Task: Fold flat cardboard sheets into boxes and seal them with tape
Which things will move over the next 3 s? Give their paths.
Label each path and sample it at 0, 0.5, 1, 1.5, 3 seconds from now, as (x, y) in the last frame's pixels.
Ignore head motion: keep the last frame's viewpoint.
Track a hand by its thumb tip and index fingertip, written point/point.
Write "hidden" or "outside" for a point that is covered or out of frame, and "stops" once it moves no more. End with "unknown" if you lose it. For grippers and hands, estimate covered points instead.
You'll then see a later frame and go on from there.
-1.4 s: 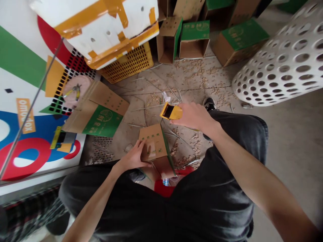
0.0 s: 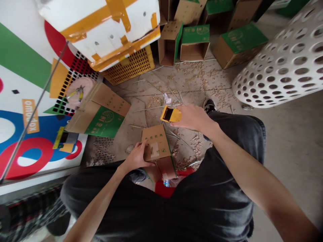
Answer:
left hand: (154, 166)/(150, 139) (154, 165)/(151, 140) (154, 163)/(151, 139) (154, 164)/(151, 140) (162, 149)/(161, 141)

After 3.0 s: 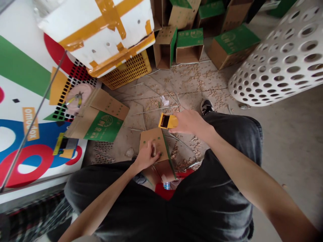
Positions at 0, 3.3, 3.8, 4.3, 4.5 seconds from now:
yellow tape dispenser: (169, 122) (99, 111) stops
brown and green cardboard box: (156, 155) (157, 141) (159, 140) (156, 147) (153, 151)
left hand: (160, 151)/(158, 143) (100, 114)/(97, 109) unknown
right hand: (171, 129)/(175, 119) (161, 122)/(163, 118) (163, 127)/(169, 122) unknown

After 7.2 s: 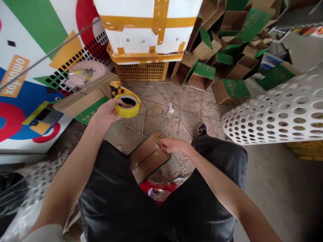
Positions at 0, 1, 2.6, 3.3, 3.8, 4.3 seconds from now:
brown and green cardboard box: (149, 157) (156, 147) (166, 135) (165, 134) (163, 134) (162, 133)
right hand: (166, 149)/(163, 151) (171, 140)/(172, 133) (169, 135)/(174, 130) (166, 130)/(173, 128) (163, 132)/(172, 131) (166, 127)/(172, 128)

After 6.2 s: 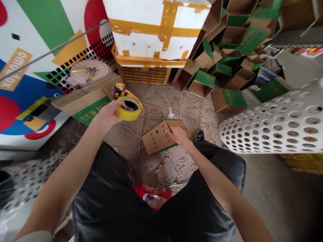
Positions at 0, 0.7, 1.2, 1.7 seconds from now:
right hand: (166, 131)/(171, 132) (165, 132)/(166, 136) (157, 139)/(160, 140) (158, 140)/(159, 140)

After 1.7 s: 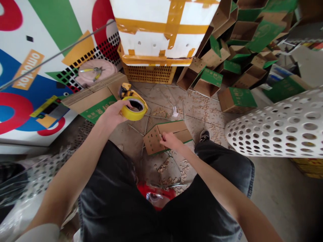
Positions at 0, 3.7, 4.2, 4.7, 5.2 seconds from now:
left hand: (132, 107)/(131, 98) (136, 108)/(137, 99) stops
right hand: (162, 140)/(163, 140) (184, 125)/(187, 124) (184, 124)/(187, 124) (175, 128)/(182, 124) (172, 133)/(183, 121)

